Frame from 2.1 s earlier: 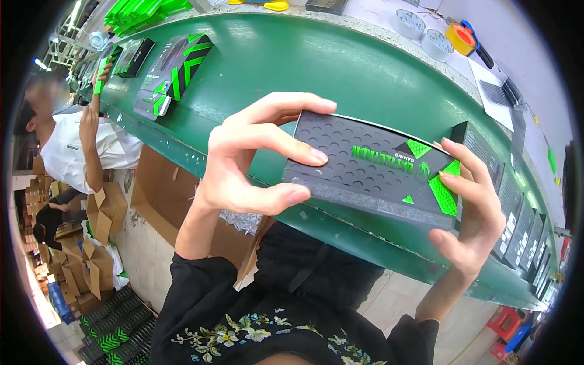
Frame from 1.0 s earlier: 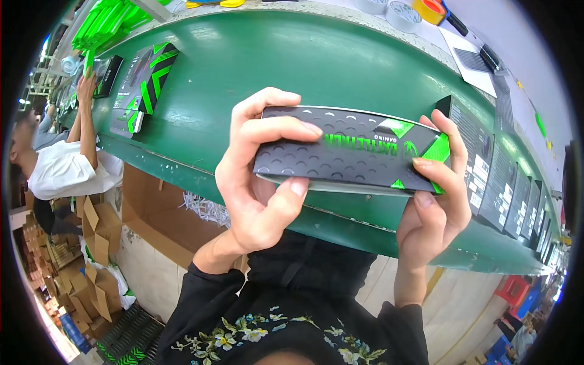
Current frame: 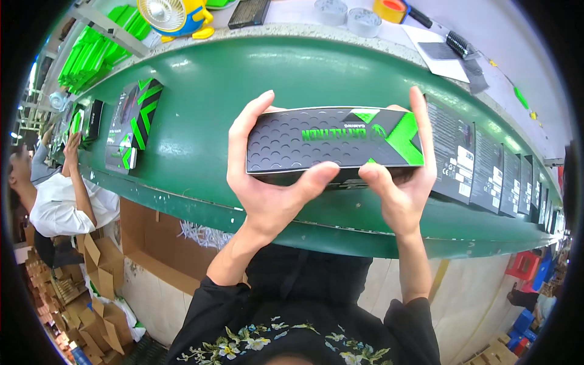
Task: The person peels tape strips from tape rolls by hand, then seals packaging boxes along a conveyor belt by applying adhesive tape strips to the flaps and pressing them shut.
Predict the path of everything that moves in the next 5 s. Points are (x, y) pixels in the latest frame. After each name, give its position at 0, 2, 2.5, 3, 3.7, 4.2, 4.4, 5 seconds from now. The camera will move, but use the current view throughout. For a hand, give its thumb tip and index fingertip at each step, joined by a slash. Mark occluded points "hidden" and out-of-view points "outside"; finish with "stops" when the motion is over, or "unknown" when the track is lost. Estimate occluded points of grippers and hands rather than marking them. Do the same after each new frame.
black and green gaming mouse box: (335, 144) (395, 141) stops
black and green gaming mouse box: (133, 123) (227, 117) (257, 138) (266, 146) (260, 145) stops
white tape backing strip: (133, 159) (269, 123) (294, 187) (319, 195) (326, 191) stops
left hand: (333, 173)/(274, 102) (212, 174)/(221, 157) (229, 212)/(241, 206) (218, 216)/(209, 176) (219, 191)/(218, 182) (219, 185)/(217, 182) (218, 181)/(215, 181) (213, 185)/(209, 185)

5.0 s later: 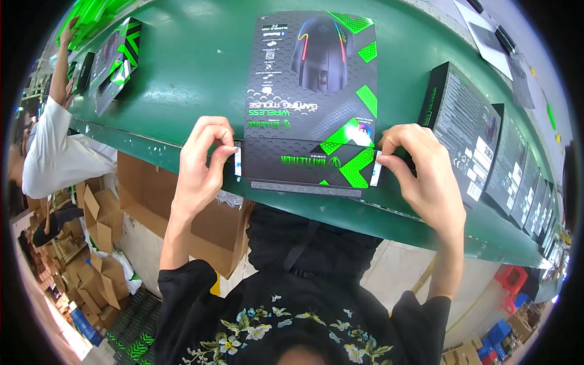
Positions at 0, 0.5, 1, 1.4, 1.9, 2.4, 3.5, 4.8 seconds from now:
black and green gaming mouse box: (312, 99) (314, 102) (317, 107) (320, 105) (314, 106) (314, 102) (265, 75) (289, 62)
white tape backing strip: (238, 162) (171, 210) hidden hidden hidden hidden hidden hidden
white tape backing strip: (376, 170) (379, 172) (381, 173) (384, 173) (261, 261) hidden hidden hidden
left hand: (232, 142)/(227, 143) (166, 188)/(168, 188) (168, 191)/(168, 191) (201, 180)/(192, 160) (245, 181)/(240, 147) (225, 167)/(239, 142) (154, 78)/(178, 36) (226, 92)/(193, 26)
right hand: (385, 159)/(392, 151) (388, 165)/(390, 154) (391, 161)/(395, 153) (395, 164)/(398, 155) (280, 258)/(265, 242) (326, 237)/(318, 200) (465, 100)/(398, 43) (392, 116)/(398, 63)

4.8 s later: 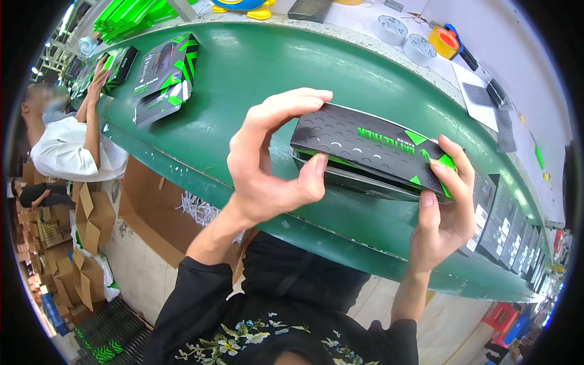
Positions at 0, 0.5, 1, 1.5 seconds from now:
black and green gaming mouse box: (372, 153) (375, 171) (381, 156) (420, 187)
left hand: (319, 159)/(316, 102) (299, 176)/(320, 115) (338, 169)/(332, 102) (344, 165)/(340, 111)
right hand: (420, 194)/(431, 163) (447, 234)/(427, 181) (443, 196)/(457, 140) (490, 150)/(482, 129)

